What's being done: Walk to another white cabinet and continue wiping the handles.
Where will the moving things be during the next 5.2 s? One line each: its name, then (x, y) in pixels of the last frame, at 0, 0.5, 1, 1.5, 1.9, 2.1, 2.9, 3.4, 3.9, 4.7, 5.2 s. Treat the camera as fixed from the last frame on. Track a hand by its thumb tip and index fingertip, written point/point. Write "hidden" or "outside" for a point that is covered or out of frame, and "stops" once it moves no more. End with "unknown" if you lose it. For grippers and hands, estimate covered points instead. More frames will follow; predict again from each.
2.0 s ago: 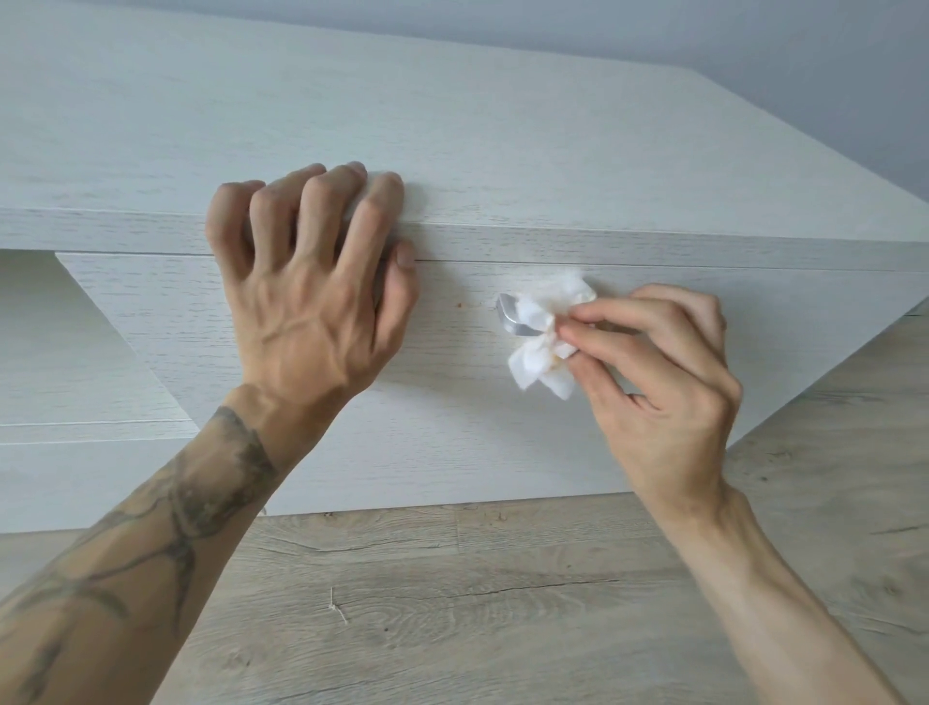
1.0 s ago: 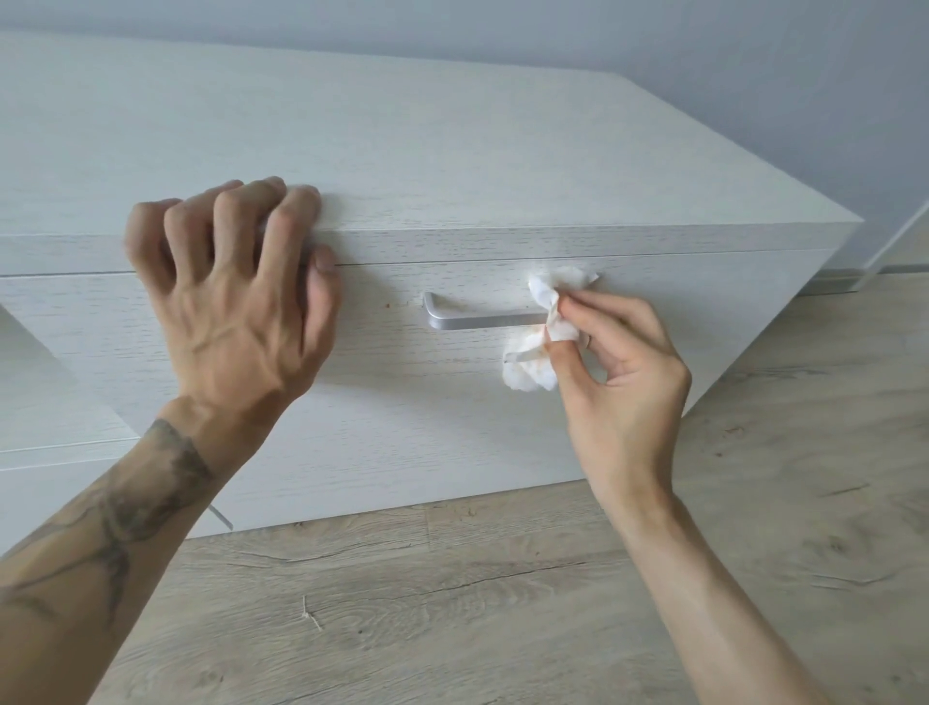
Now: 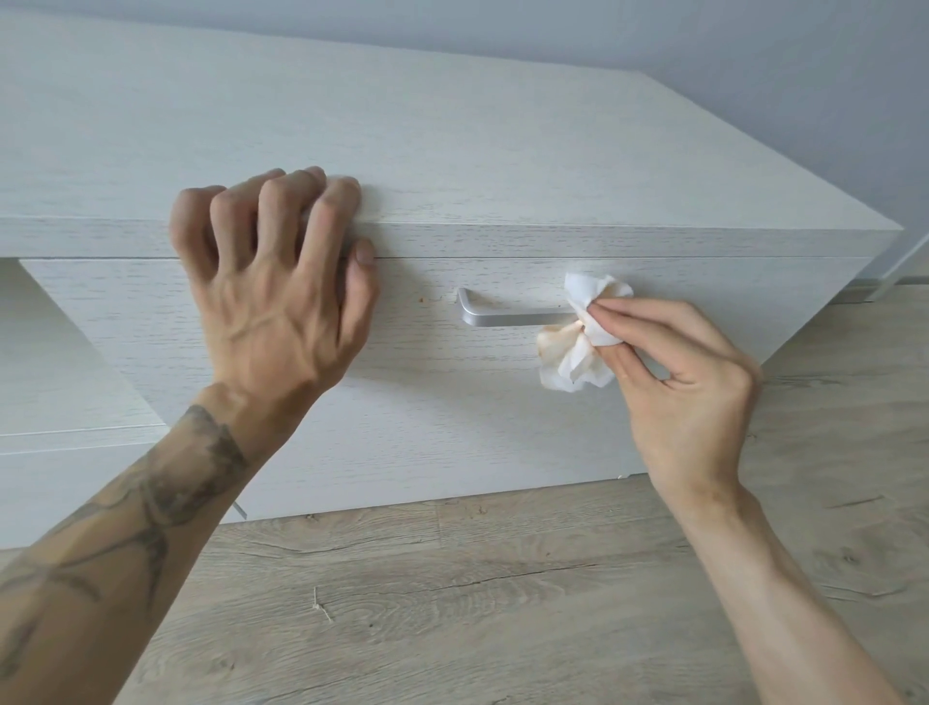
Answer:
crumpled white wet wipe: (582, 331) (440, 325) (520, 340) (466, 385) (103, 416) outside outside outside outside outside outside
left hand: (339, 233)/(324, 186) (342, 231)/(324, 189) (337, 237)/(321, 186) (261, 347)/(244, 244) outside outside outside outside outside outside outside
right hand: (607, 334)/(605, 307) (455, 302)/(449, 295) (548, 318)/(549, 310) (496, 363)/(496, 359) (147, 385)/(137, 387) outside outside outside outside outside outside

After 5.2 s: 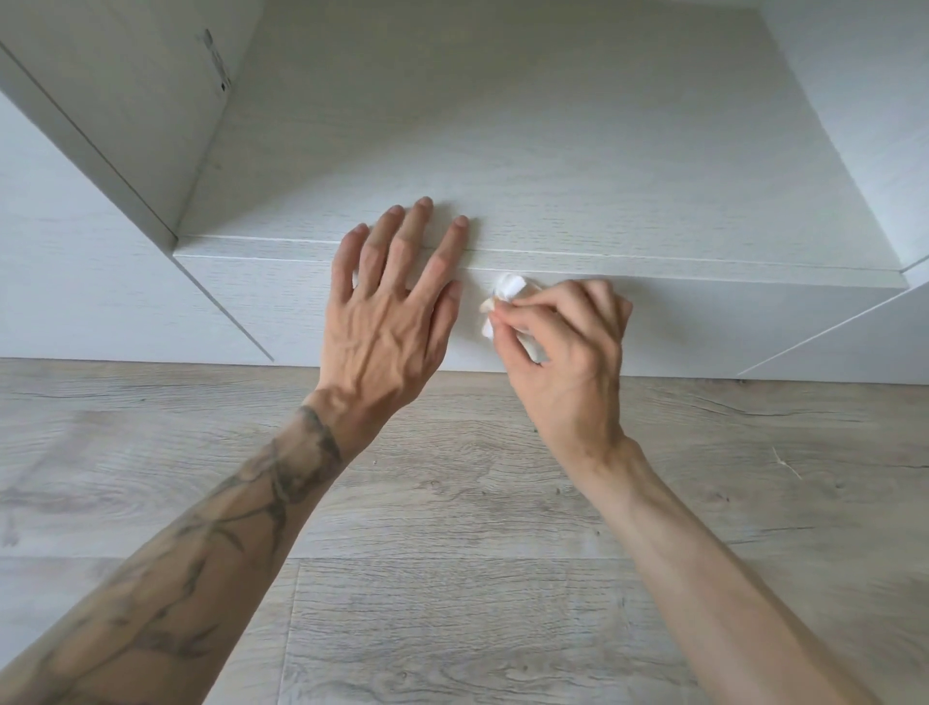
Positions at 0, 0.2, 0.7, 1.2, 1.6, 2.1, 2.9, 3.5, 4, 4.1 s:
crumpled white wet wipe: (507, 305) (508, 307) (507, 311) (514, 319) (523, 323) (590, 323) (593, 329) (587, 329) (580, 314) (576, 317)
right hand: (507, 305)/(510, 312) (508, 305)/(511, 319) (500, 301)/(501, 308) (522, 314)/(526, 306) (529, 319)/(534, 309) (617, 323)/(619, 315) (610, 331)/(626, 298) (610, 339)/(611, 318) (606, 330)/(608, 302) (603, 328)/(602, 304)

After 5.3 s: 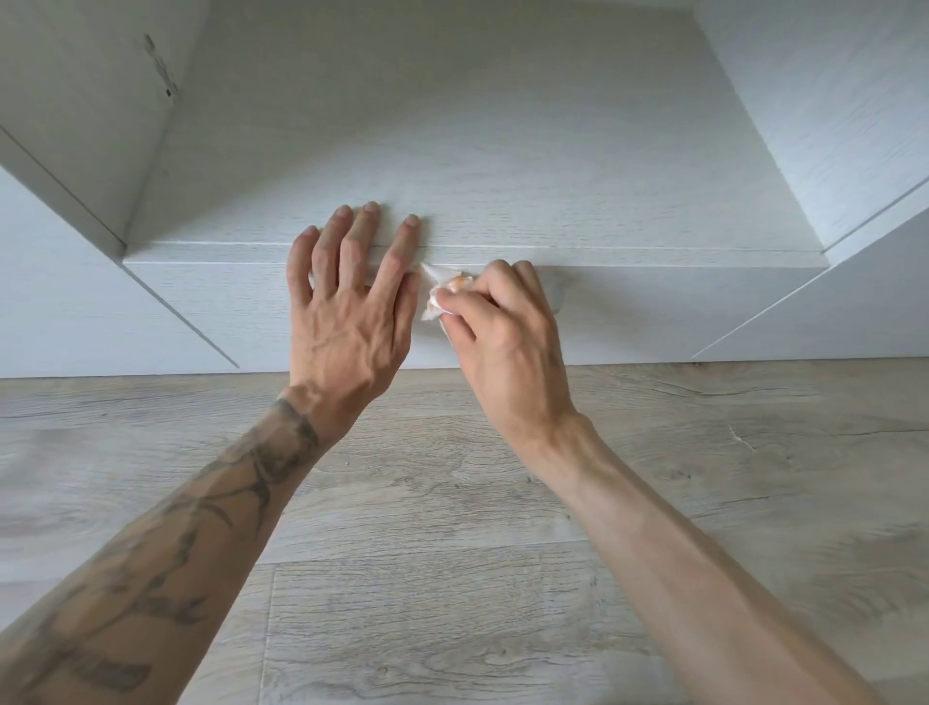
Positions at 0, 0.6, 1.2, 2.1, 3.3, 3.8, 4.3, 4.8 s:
crumpled white wet wipe: (444, 291) (554, 302) (533, 306) outside outside outside outside outside
left hand: (402, 266)/(392, 212) (405, 268)/(394, 209) (403, 273)/(396, 211) outside unknown
right hand: (460, 305)/(455, 295) (571, 321)/(574, 296) (541, 333)/(540, 315) outside outside outside outside outside

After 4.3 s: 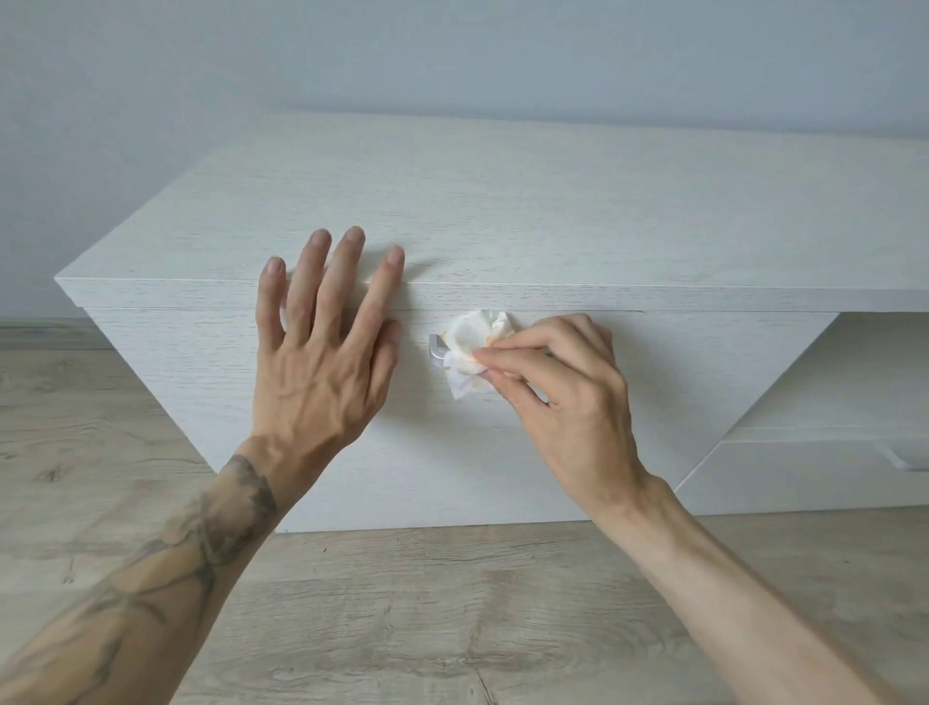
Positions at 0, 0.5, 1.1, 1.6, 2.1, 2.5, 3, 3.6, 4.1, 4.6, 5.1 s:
crumpled white wet wipe: (476, 350) (515, 344) (490, 346) (476, 342) (439, 343) (480, 343) (506, 342) (434, 351) (444, 362) (445, 369) (482, 354)
right hand: (496, 364)/(495, 349) (517, 359)/(519, 345) (500, 359)/(495, 352) (473, 360)/(478, 357) (446, 355)/(448, 358) (490, 359)/(490, 356) (513, 361)/(511, 351) (438, 363)/(431, 358) (444, 350)/(437, 355) (443, 342)/(432, 349) (492, 365)/(486, 364)

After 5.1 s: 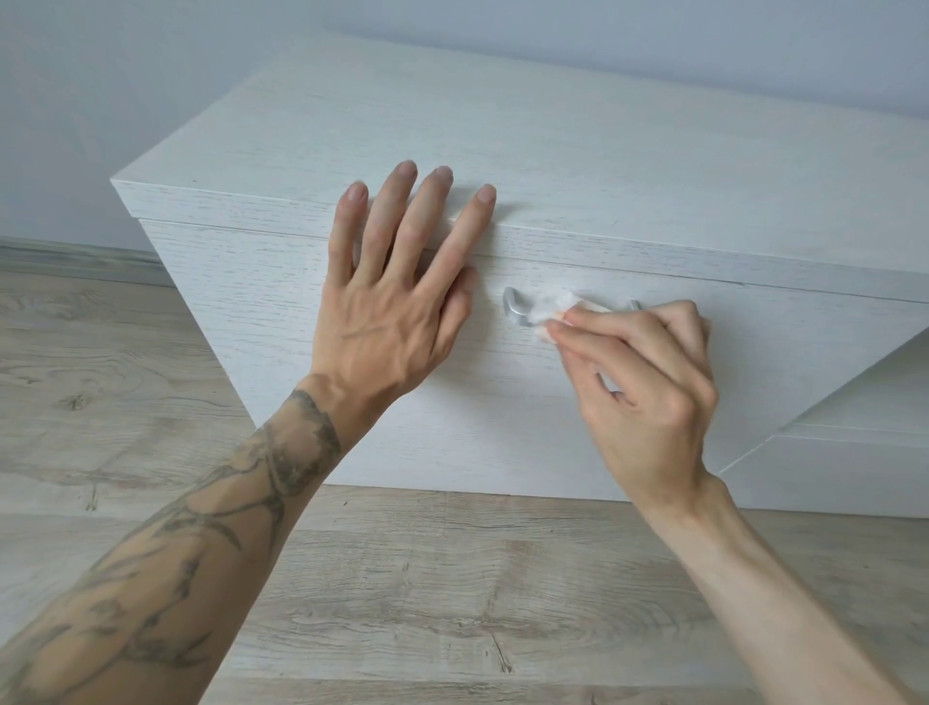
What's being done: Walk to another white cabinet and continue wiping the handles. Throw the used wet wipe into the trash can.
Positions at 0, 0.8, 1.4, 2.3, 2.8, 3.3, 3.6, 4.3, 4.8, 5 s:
crumpled white wet wipe: (563, 314) (647, 313) (645, 322) (745, 218) hidden hidden hidden hidden hidden hidden
left hand: (444, 256)/(451, 178) (442, 259)/(451, 177) (448, 258)/(456, 179) (592, 161)/(581, 106) unknown
right hand: (572, 326)/(566, 325) (662, 322)/(658, 301) (641, 343)/(650, 308) (751, 246)/(751, 194) unknown

